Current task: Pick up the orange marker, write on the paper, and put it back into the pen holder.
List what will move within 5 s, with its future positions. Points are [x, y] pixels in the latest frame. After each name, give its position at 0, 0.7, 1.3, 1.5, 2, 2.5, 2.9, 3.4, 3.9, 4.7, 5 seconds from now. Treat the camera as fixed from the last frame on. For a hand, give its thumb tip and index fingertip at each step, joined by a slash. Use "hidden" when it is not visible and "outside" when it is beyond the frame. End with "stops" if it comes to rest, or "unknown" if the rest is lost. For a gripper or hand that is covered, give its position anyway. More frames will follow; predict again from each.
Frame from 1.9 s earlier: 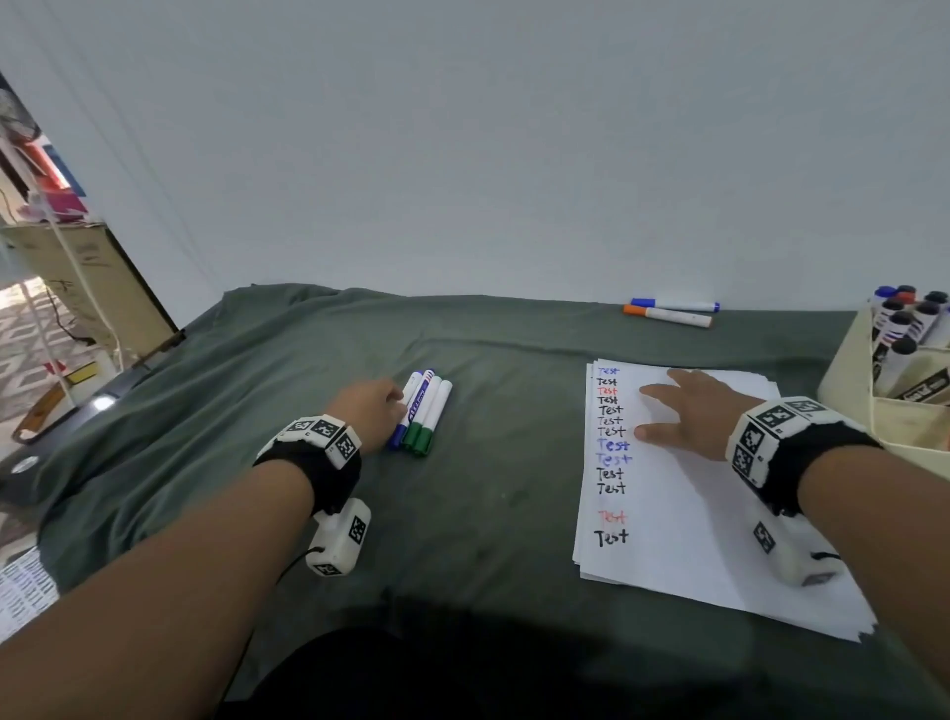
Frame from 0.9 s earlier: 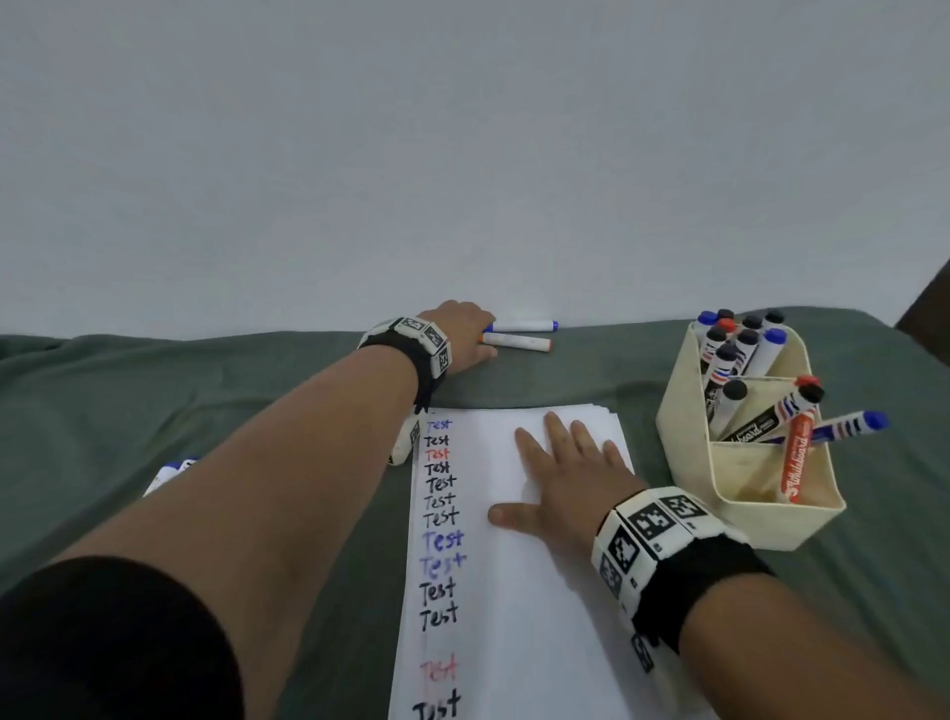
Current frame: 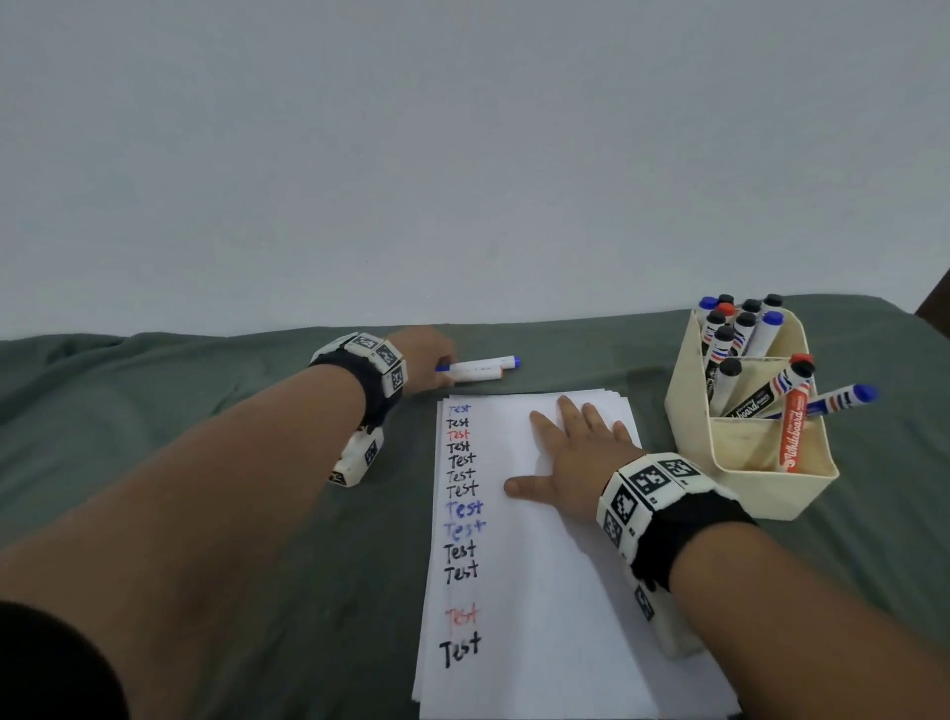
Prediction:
white marker with orange end: [468, 376] [425, 394] [489, 419] [520, 425] [548, 416] [539, 371] [519, 363] [516, 372] [516, 374] [526, 374] [529, 376]
white marker with blue end: [479, 364] [440, 370] stops
blue marker cap: [442, 367] [419, 372] [398, 377] stops
left hand: [453, 377]/[446, 365] [401, 392]/[401, 380] [452, 436]/[417, 367] [362, 443]/[373, 383] [353, 465]/[379, 444] [408, 456]/[406, 411] [500, 524]/[462, 431] [489, 507]/[462, 433] stops
right hand: [505, 483]/[536, 411] [499, 459]/[520, 379] [513, 422]/[516, 421] [537, 428]/[530, 414] [544, 396]/[537, 405] [543, 343]/[543, 362] [496, 373]/[510, 362] [497, 376]/[509, 376] [494, 379]/[508, 375] [506, 378]/[516, 372] [509, 380]/[518, 373]

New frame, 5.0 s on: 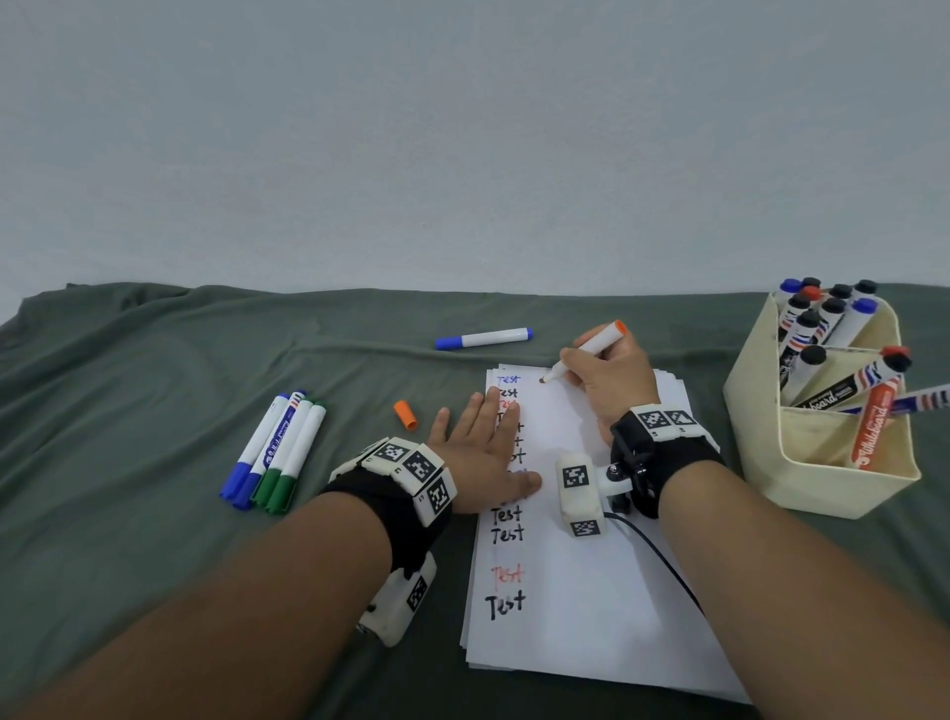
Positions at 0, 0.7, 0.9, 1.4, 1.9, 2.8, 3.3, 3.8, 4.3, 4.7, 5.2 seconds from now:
white marker with orange end: [586, 350] [585, 348] [592, 350] [599, 385] [598, 412] [585, 416] [583, 417] [590, 415] [576, 420] [554, 416] [245, 417]
orange marker cap: [404, 414] [404, 414] [404, 414] [404, 414] [404, 414] [489, 413] [507, 413] [511, 407] [521, 420] hidden hidden
left hand: [535, 477]/[513, 405] [535, 476]/[513, 404] [535, 477]/[513, 405] [534, 474]/[513, 406] [517, 454]/[514, 402] [492, 419]/[490, 413] [507, 418]/[495, 419] [507, 411]/[500, 409] [515, 422]/[513, 422] [498, 420]/[502, 411] [228, 441]/[219, 453]
right hand: [564, 354]/[574, 347] [566, 351]/[575, 350] [571, 354]/[581, 349] [577, 380]/[592, 377] [593, 408]/[599, 399] [585, 416]/[577, 401] [582, 418]/[575, 406] [592, 413]/[589, 405] [575, 420]/[572, 413] [560, 412]/[567, 389] [513, 458]/[531, 424]

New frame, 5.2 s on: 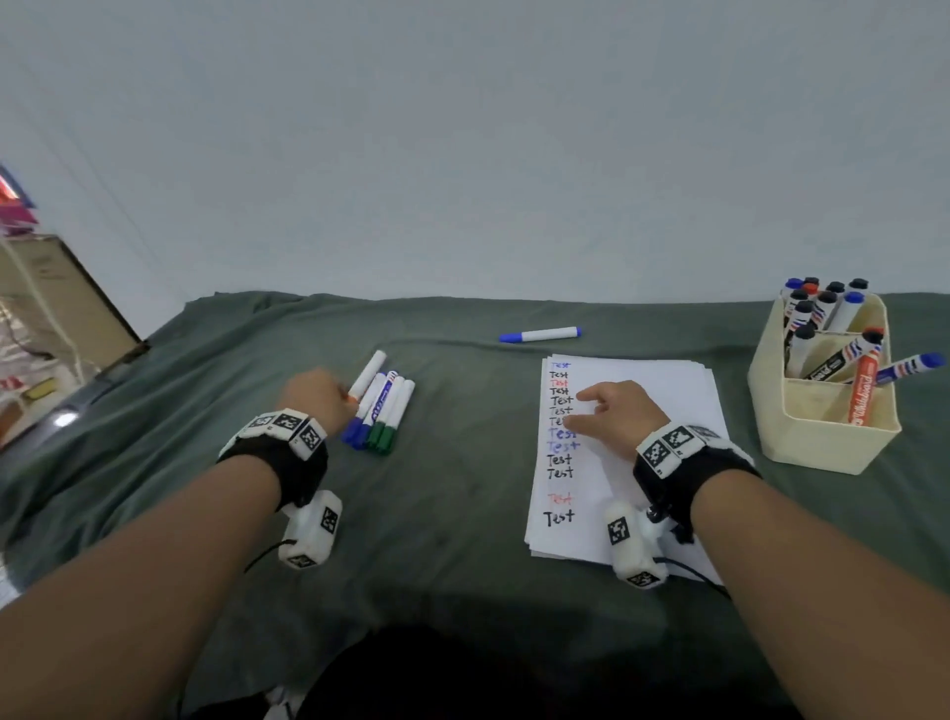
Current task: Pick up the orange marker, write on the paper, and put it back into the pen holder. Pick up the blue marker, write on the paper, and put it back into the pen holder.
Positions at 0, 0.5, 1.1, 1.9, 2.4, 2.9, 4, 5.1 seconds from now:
white marker with orange end: [362, 382] [351, 402] [354, 400] stops
white marker with blue end: [540, 334] [540, 334] [540, 334] [545, 343] [596, 359] [599, 378] [614, 355] [606, 342]
left hand: [349, 399]/[340, 409] [338, 414]/[336, 422] [470, 358]/[457, 339] [536, 352]/[524, 336] [583, 360]/[575, 364] [510, 364]/[508, 343] [563, 441]/[538, 383] [565, 431]/[546, 382]
right hand: [564, 420]/[578, 398] [582, 422]/[593, 390] [585, 424]/[609, 389] [589, 425]/[608, 390] [608, 386]/[614, 352] [617, 391]/[626, 390] [628, 383]/[599, 359] [585, 345]/[595, 354]

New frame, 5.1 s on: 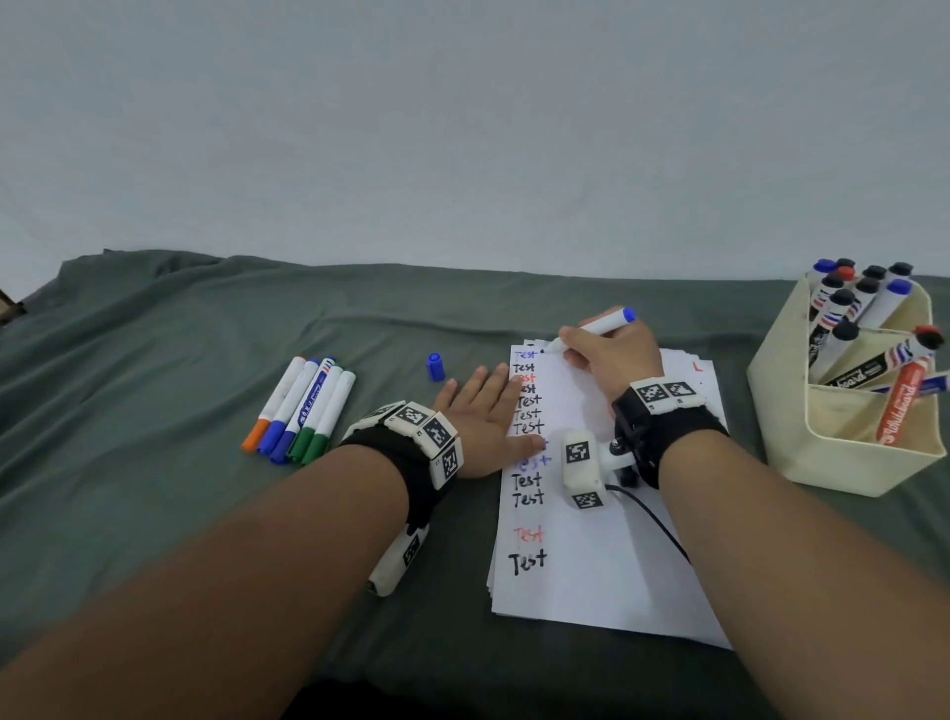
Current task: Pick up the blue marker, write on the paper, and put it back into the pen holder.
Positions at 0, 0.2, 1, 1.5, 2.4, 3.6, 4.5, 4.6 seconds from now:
white marker with blue end: [591, 330] [587, 333] [595, 333] [598, 334] [624, 324] [619, 383] [610, 389] [609, 390]
blue marker cap: [435, 367] [435, 367] [435, 367] [435, 367] [435, 367] hidden [520, 382] [519, 378]
left hand: [539, 439]/[516, 375] [539, 438]/[516, 375] [540, 438]/[517, 376] [539, 438]/[516, 376] [538, 438]/[515, 376] [465, 381]/[459, 352] [499, 381]/[515, 370] [502, 380]/[516, 367]
right hand: [565, 332]/[576, 344] [564, 334]/[580, 339] [573, 334]/[583, 340] [577, 335]/[588, 339] [594, 330]/[611, 326] [613, 387]/[619, 376] [598, 391]/[601, 378] [597, 393]/[600, 379]

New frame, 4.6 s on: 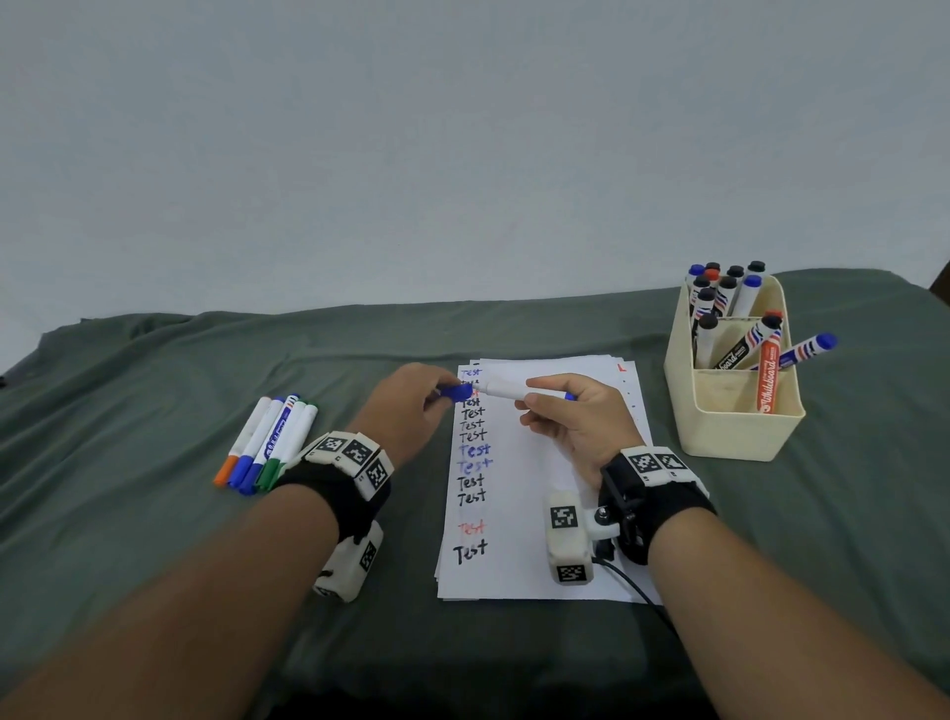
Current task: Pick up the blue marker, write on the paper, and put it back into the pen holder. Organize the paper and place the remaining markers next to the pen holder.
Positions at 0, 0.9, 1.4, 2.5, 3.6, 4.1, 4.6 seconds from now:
white marker with blue end: [527, 392] [525, 393] [519, 398] [314, 431] [300, 460] stops
blue marker cap: [457, 392] [455, 388] [463, 398] hidden [288, 489] stops
stack of white paper: [548, 469] [548, 469] [548, 469] [548, 469] [554, 473] [554, 487] [558, 486]
left hand: [445, 396]/[458, 383] [443, 391]/[456, 380] [452, 399]/[463, 396] [299, 450]/[318, 439] [492, 494]/[456, 448] [493, 540]/[466, 466] [496, 533]/[470, 468]
right hand: [526, 397]/[529, 385] [530, 396]/[528, 386] [522, 401]/[520, 390] [479, 433]/[485, 409] [633, 501]/[667, 511] [630, 533]/[670, 539] [642, 518]/[647, 481]

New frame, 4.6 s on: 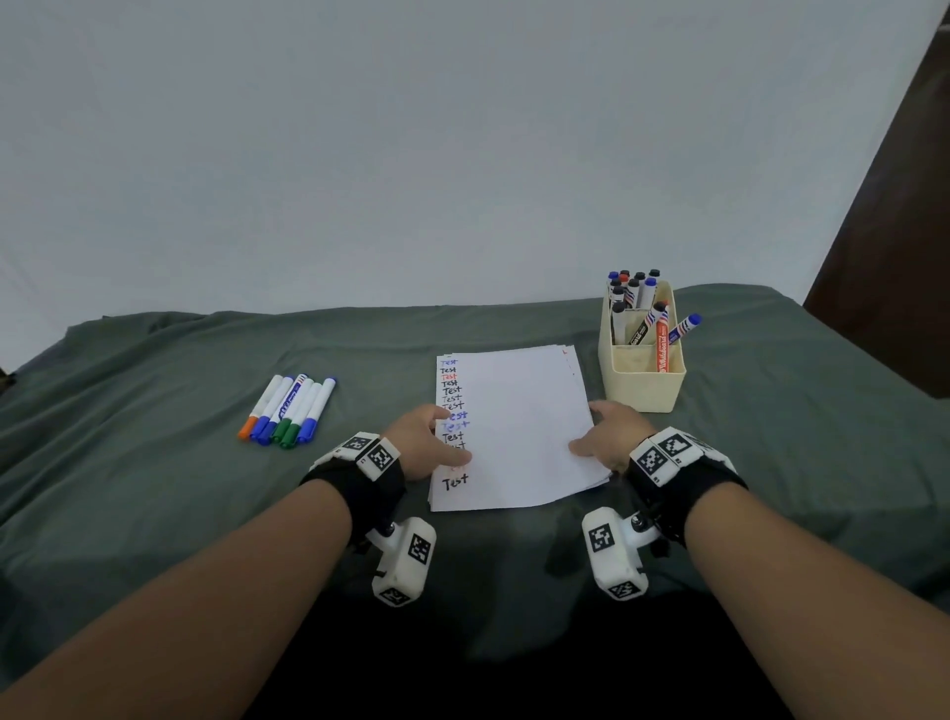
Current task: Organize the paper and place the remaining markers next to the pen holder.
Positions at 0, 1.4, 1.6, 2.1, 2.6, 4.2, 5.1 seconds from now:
stack of white paper: [514, 425] [507, 420] [509, 383] [510, 303] [509, 317] [505, 325] [499, 347]
left hand: [467, 457]/[448, 418] [456, 434]/[446, 412] [456, 405]/[444, 361] [444, 360]/[433, 332] [450, 344]/[424, 292] [445, 349]/[440, 304] [449, 352]/[445, 350]
right hand: [573, 443]/[579, 423] [564, 439]/[567, 432] [561, 415]/[565, 392] [567, 369]/[572, 341] [574, 342]/[574, 309] [566, 335]/[557, 296] [551, 339]/[552, 346]

